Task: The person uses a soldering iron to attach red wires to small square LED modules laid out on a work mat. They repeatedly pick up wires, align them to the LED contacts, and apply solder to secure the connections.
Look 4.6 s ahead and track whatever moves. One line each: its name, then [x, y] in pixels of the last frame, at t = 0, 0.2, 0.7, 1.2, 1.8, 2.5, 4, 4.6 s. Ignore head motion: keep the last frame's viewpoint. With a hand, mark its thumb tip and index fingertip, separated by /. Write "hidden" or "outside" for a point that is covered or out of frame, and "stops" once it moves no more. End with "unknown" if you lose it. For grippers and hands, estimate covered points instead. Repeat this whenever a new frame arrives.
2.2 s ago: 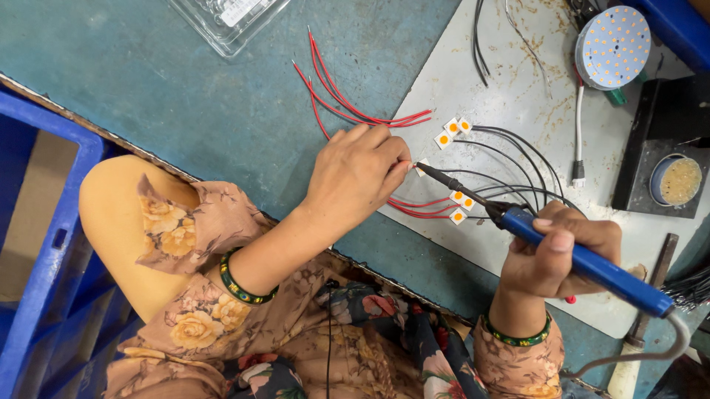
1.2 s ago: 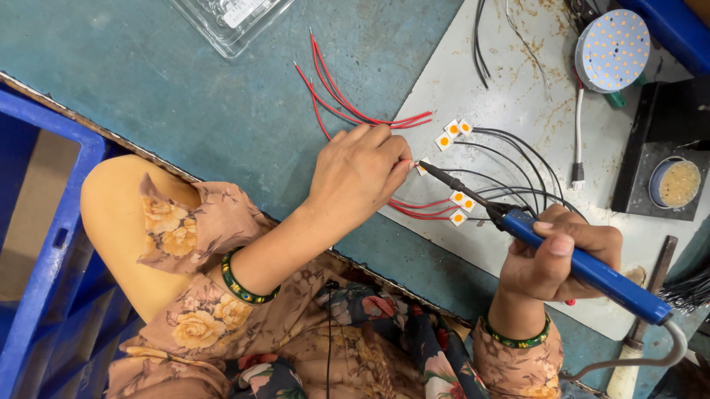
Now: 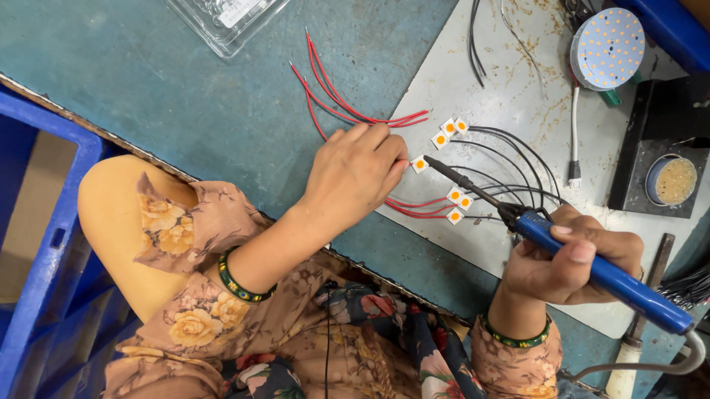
blue soldering iron: [551, 237] [539, 236] [526, 239] [524, 239] [543, 233] [545, 238] [555, 240] [542, 237]
right hand: [590, 239]/[595, 247] [573, 236]/[572, 237] [555, 240]/[557, 240] [547, 236]/[550, 236] [577, 228]/[569, 230] [578, 234]/[574, 237] [595, 236]/[589, 242] [575, 235]/[571, 239]

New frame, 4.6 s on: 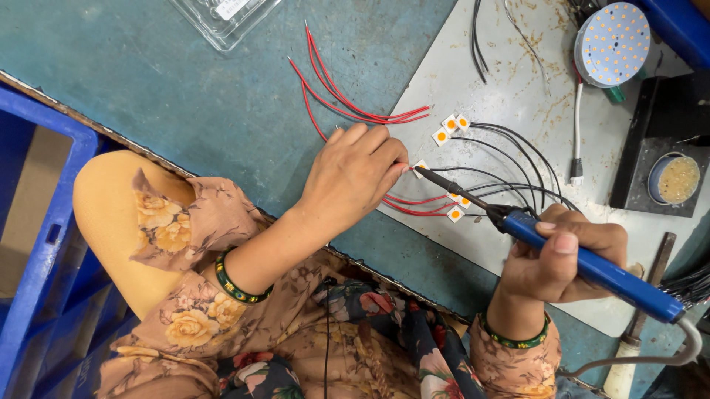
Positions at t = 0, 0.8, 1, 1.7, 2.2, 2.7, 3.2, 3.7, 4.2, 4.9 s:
blue soldering iron: [540, 235] [535, 229] [534, 229] [524, 237] [533, 239] [525, 237] [533, 239] [523, 236] [519, 237] [630, 231]
right hand: [574, 233]/[570, 237] [568, 225]/[560, 231] [566, 226]/[562, 231] [551, 237]/[553, 237] [561, 237]/[564, 238] [549, 235]/[549, 235] [561, 240]/[561, 241] [547, 230]/[547, 232] [536, 239]/[546, 234] [689, 254]/[675, 244]

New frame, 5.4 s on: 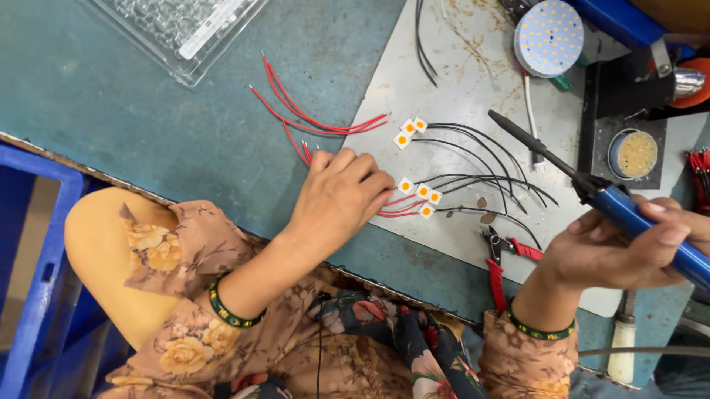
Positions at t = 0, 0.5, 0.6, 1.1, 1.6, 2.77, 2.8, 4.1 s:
blue soldering iron: [623, 211] [644, 219] [651, 223] [652, 239] [652, 245] [639, 237] [640, 238] [529, 272]
square LED module with black lead: [406, 186] [415, 215] stops
square LED module with black lead: [402, 140] [402, 140] [402, 140] [410, 155] [419, 171] [409, 197] stops
short red wire: [308, 165] [310, 182] [310, 182] hidden hidden hidden hidden hidden
short red wire: [302, 117] [302, 117] [302, 117] [302, 117] [302, 117] [311, 131] [311, 132] [306, 185]
left hand: [390, 196]/[389, 188] [393, 210]/[399, 190] [395, 207]/[401, 186] [429, 147]/[439, 134] [419, 182]/[435, 175] [371, 144]/[371, 132] [372, 143]/[372, 132] [386, 205]/[383, 195]
right hand: [673, 229]/[653, 220] [698, 230]/[667, 217] [707, 234]/[675, 222] [701, 249]/[662, 237] [704, 262]/[671, 248] [699, 264]/[671, 248] [698, 264]/[672, 248] [568, 281]/[555, 271]

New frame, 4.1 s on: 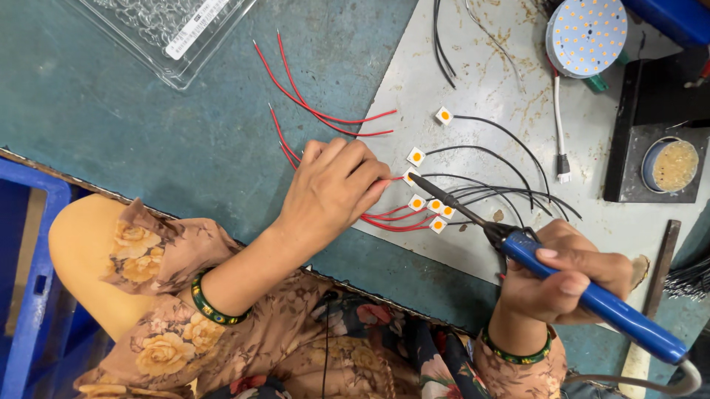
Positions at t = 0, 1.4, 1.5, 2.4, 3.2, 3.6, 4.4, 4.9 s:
blue soldering iron: [539, 260] [516, 254] [510, 253] [522, 257] [565, 247] [558, 240] [538, 236] [531, 235]
short red wire: [304, 165] [299, 161] [298, 161] [297, 161] [369, 198] stops
short red wire: [314, 113] [314, 113] [314, 113] [314, 113] [313, 124] [318, 145] [305, 149] [307, 149]
left hand: [387, 186]/[383, 175] [381, 182]/[378, 174] [382, 183]/[378, 174] [380, 183]/[377, 172] [372, 145]/[368, 134] [389, 171]/[387, 163] stops
right hand: [581, 271]/[569, 260] [548, 263]/[545, 250] [538, 261]/[542, 251] [559, 271]/[554, 262] [616, 271]/[601, 249] [610, 263]/[595, 247] [574, 243]/[570, 235] [565, 237]/[558, 231]

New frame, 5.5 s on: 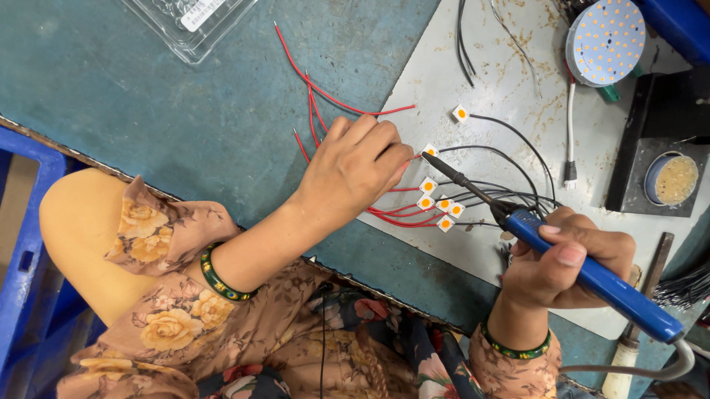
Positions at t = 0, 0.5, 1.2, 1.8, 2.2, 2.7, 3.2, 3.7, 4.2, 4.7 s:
blue soldering iron: [543, 237] [531, 241] [540, 238] [529, 237] [555, 247] [605, 249] [658, 258] [702, 250] stops
square LED module with black lead: [429, 152] [429, 152] [429, 152] [429, 152] [429, 152] [426, 151] [440, 174] stops
square LED module with black lead: [460, 113] [460, 113] [460, 113] [460, 113] [460, 113] [460, 113] [460, 113] [465, 114] [434, 151] [431, 152]
short red wire: [328, 134] [328, 133] [328, 132] [327, 132] [326, 131] [324, 132] [421, 194] stops
short red wire: [333, 100] [333, 100] [333, 100] [333, 100] [333, 100] [333, 100] [333, 100] [333, 100] [333, 100] [347, 93]
left hand: [401, 166]/[405, 155] [402, 166]/[404, 156] [401, 164]/[403, 154] [400, 162]/[402, 154] [401, 161]/[399, 154] [398, 163]/[397, 153] [411, 190]/[408, 172] [472, 129]/[479, 110] [416, 161]/[448, 145] [424, 116]/[420, 110]
right hand: [579, 242]/[569, 235] [558, 247]/[560, 237] [577, 248]/[570, 242] [554, 242]/[554, 233] [602, 251]/[593, 252] [672, 265]/[651, 261] [693, 283]/outside outside outside outside/[708, 254]

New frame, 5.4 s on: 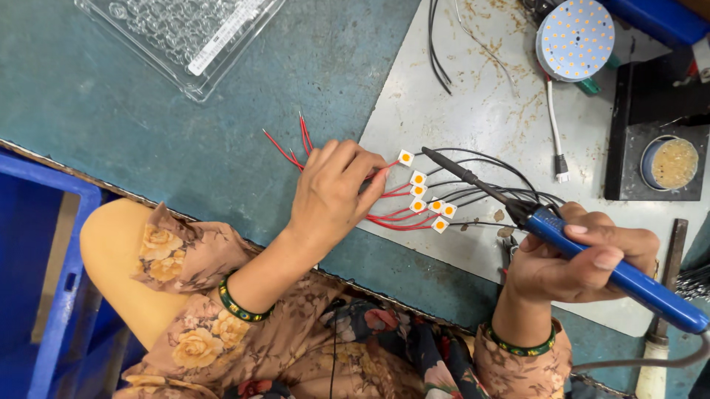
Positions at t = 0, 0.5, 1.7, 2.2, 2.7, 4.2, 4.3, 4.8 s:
blue soldering iron: [558, 234] [540, 231] [507, 225] [512, 232] [507, 229] [549, 244] [541, 242] [495, 225]
right hand: [617, 241]/[590, 243] [586, 235]/[572, 233] [530, 226]/[526, 222] [541, 241]/[537, 230] [534, 231]/[530, 225] [594, 250]/[589, 252] [582, 243]/[577, 245] [521, 230]/[522, 221]

